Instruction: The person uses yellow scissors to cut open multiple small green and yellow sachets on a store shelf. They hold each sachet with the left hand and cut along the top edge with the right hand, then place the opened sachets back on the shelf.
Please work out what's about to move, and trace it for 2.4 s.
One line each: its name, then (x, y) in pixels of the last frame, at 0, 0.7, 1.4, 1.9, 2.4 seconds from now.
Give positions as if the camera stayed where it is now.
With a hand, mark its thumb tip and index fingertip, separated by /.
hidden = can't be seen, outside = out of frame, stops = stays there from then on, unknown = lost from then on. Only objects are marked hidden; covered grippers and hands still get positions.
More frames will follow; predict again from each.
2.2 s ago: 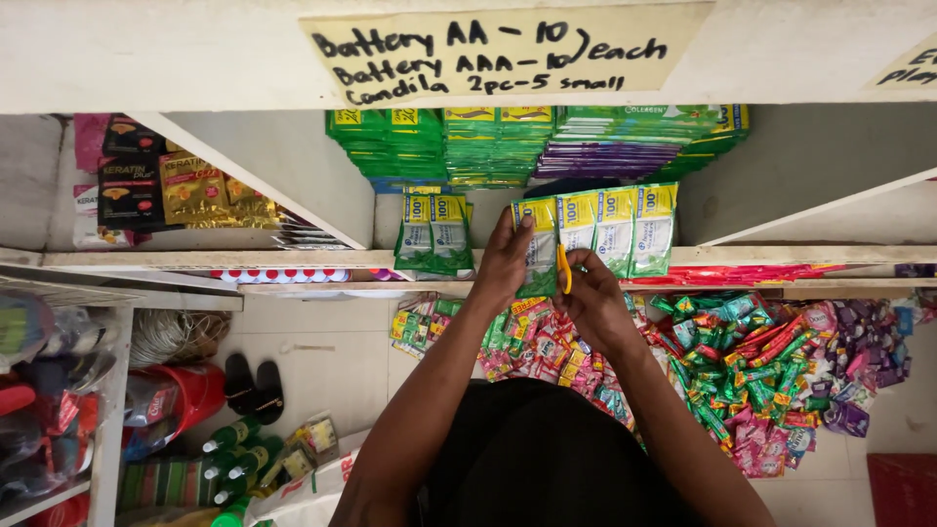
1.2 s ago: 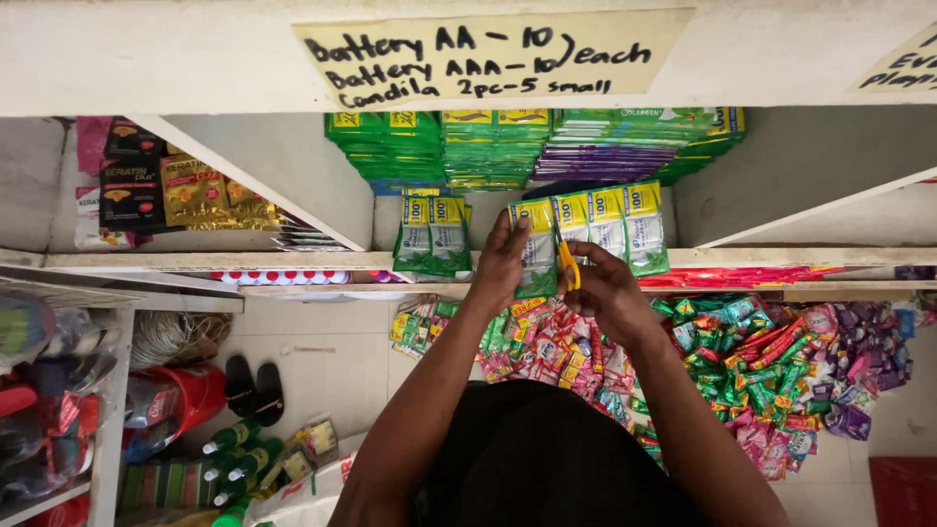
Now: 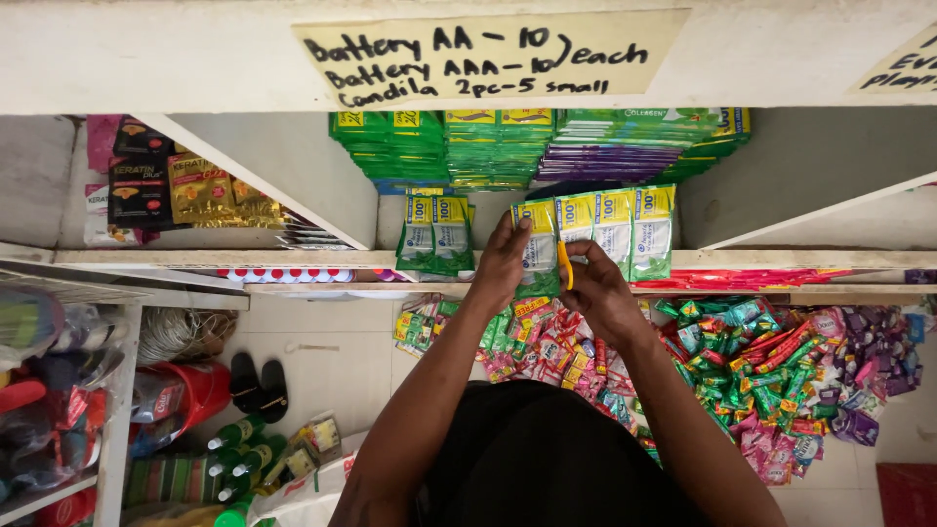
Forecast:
left hand: (536, 250)/(526, 210) (528, 217)/(523, 208) (525, 233)/(527, 208) (531, 251)/(523, 213) (524, 220)/(520, 224)

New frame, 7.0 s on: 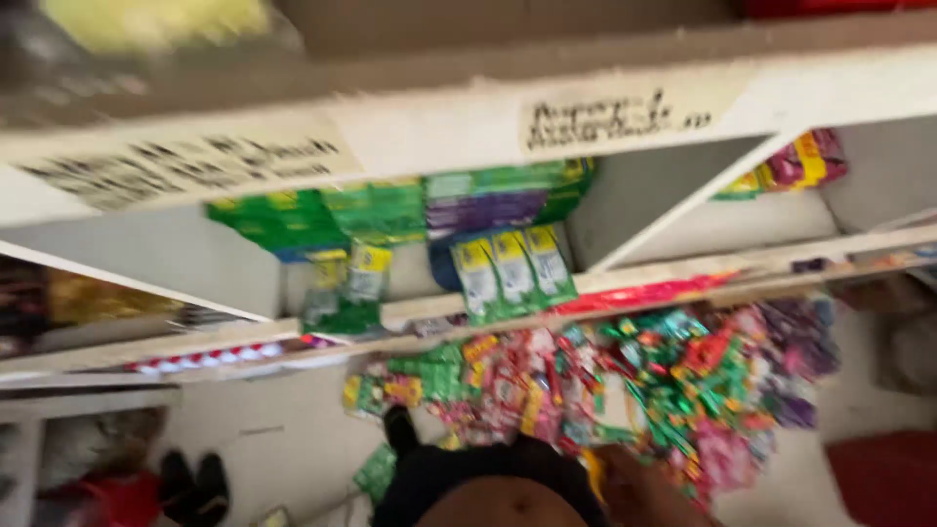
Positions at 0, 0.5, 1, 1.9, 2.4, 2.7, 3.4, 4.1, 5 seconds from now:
yellow scissors: (593, 471) (620, 462) (603, 455) (566, 440) (556, 431) (552, 429) (521, 403) (503, 392) (504, 392)
strip of green and yellow sachets: (514, 272) (514, 272) (514, 272) (508, 290) (499, 295) (495, 297) (503, 299) (494, 304) (495, 307)
right hand: (612, 472)/(602, 453) (635, 495)/(614, 450) unknown

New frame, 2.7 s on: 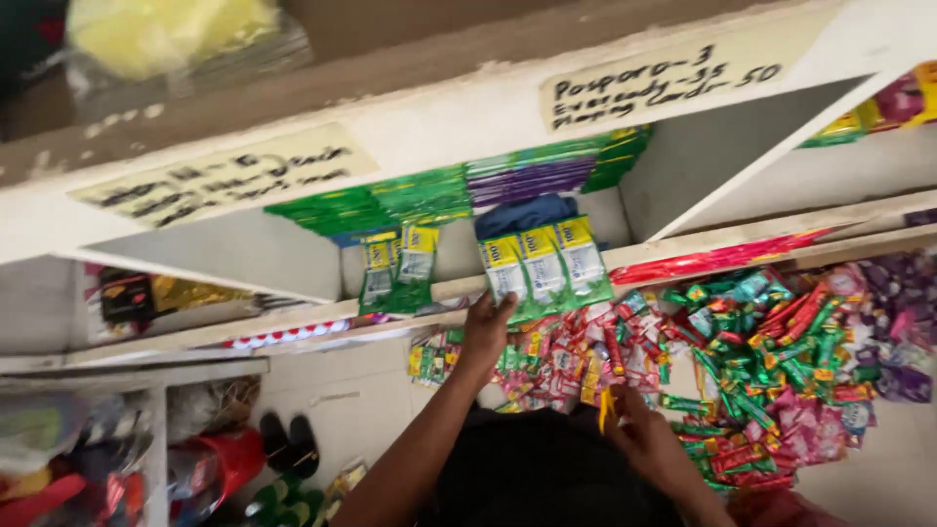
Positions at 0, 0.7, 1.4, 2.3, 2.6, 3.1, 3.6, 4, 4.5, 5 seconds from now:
yellow scissors: (603, 405) (569, 376) (551, 365) (552, 364) (552, 363) (551, 365) (550, 360) stops
left hand: (513, 298)/(517, 289) (527, 295)/(528, 308) (517, 297)/(523, 305) (515, 302)/(522, 311) (517, 301)/(523, 312) (518, 302)/(525, 313) (522, 306)/(527, 320) stops
right hand: (612, 421)/(611, 392) (573, 391)/(558, 370) (555, 379)/(540, 361) (555, 380)/(542, 361) (554, 380)/(541, 359) (554, 381)/(543, 362) (556, 375)/(543, 356) (556, 373)/(543, 355) (554, 372)/(544, 355) (555, 370)/(559, 354)

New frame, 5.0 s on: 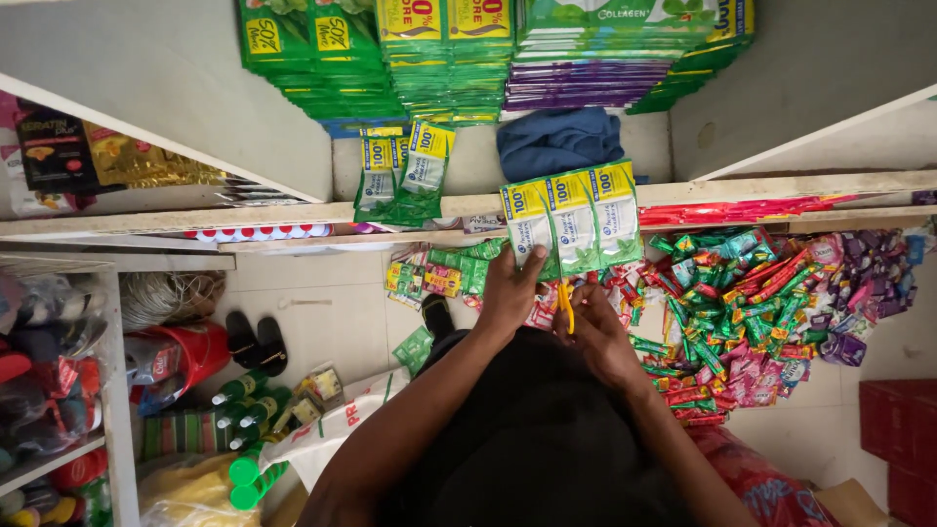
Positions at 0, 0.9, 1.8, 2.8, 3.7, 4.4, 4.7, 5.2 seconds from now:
yellow scissors: (565, 299) (564, 300) (564, 296) (566, 293) (570, 297) (572, 323) (577, 326) (581, 328)
strip of green and yellow sachets: (572, 221) (572, 222) (571, 225) (571, 227) (576, 225) (557, 255) (564, 253) (565, 258)
left hand: (538, 244)/(537, 256) (540, 236)/(541, 253) (541, 244)/(539, 259) (542, 246)/(540, 262) (545, 247)/(544, 254) (527, 231)/(544, 192) (531, 231)/(563, 223) (537, 231)/(568, 201)
right hand: (569, 314)/(574, 297) (565, 316)/(578, 303) (568, 311)/(579, 303) (568, 304)/(580, 298) (572, 310)/(589, 305) (574, 341)/(591, 330) (578, 343)/(596, 332) (582, 345)/(597, 341)

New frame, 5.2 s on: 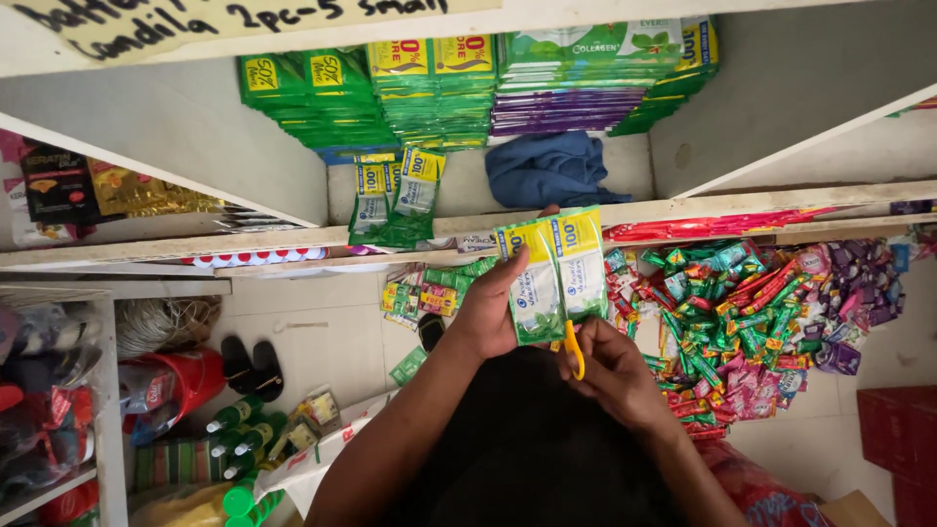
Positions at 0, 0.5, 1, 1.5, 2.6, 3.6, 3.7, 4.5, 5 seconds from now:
yellow scissors: (571, 341) (579, 344) (578, 342) (577, 341) (586, 338) (593, 339) stops
strip of green and yellow sachets: (553, 274) (566, 279) (566, 277) (564, 277) (565, 280) (575, 287) stops
left hand: (526, 248)/(555, 219) (533, 256)/(563, 255) (532, 254)/(563, 254) (531, 256)/(561, 253) (524, 251)/(575, 255) (532, 262)/(581, 262) (532, 263)/(582, 263) (538, 271)/(585, 272) (540, 273)/(583, 275)
right hand: (573, 357)/(587, 354) (575, 358)/(579, 342) (574, 355)/(581, 345) (574, 355)/(584, 345) (587, 365)/(577, 317) (590, 362)/(583, 321) stops

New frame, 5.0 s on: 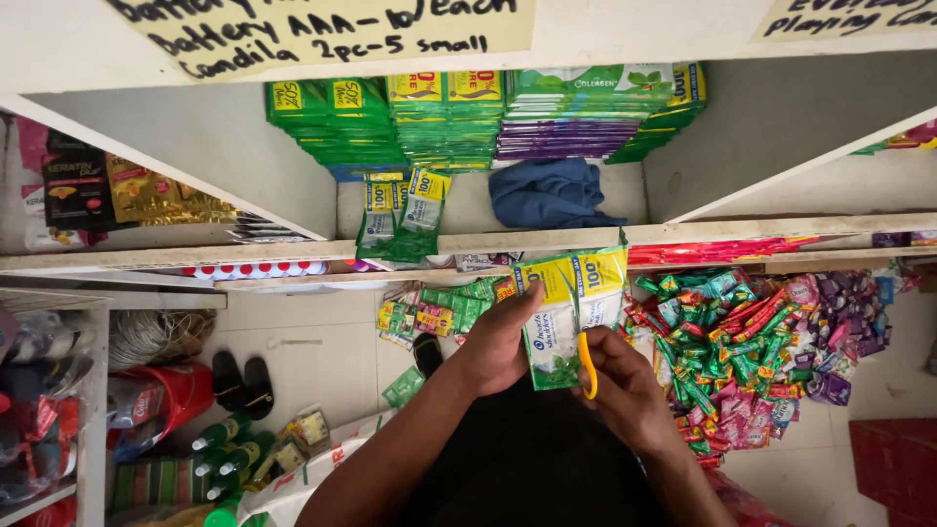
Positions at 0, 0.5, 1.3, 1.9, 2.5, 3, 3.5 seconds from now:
right hand: (581, 373)/(577, 345) (576, 373)/(571, 347) (581, 373)/(593, 357) (586, 372)/(593, 348) (582, 367)/(591, 345) (580, 366)/(590, 346) (587, 365)/(601, 372)

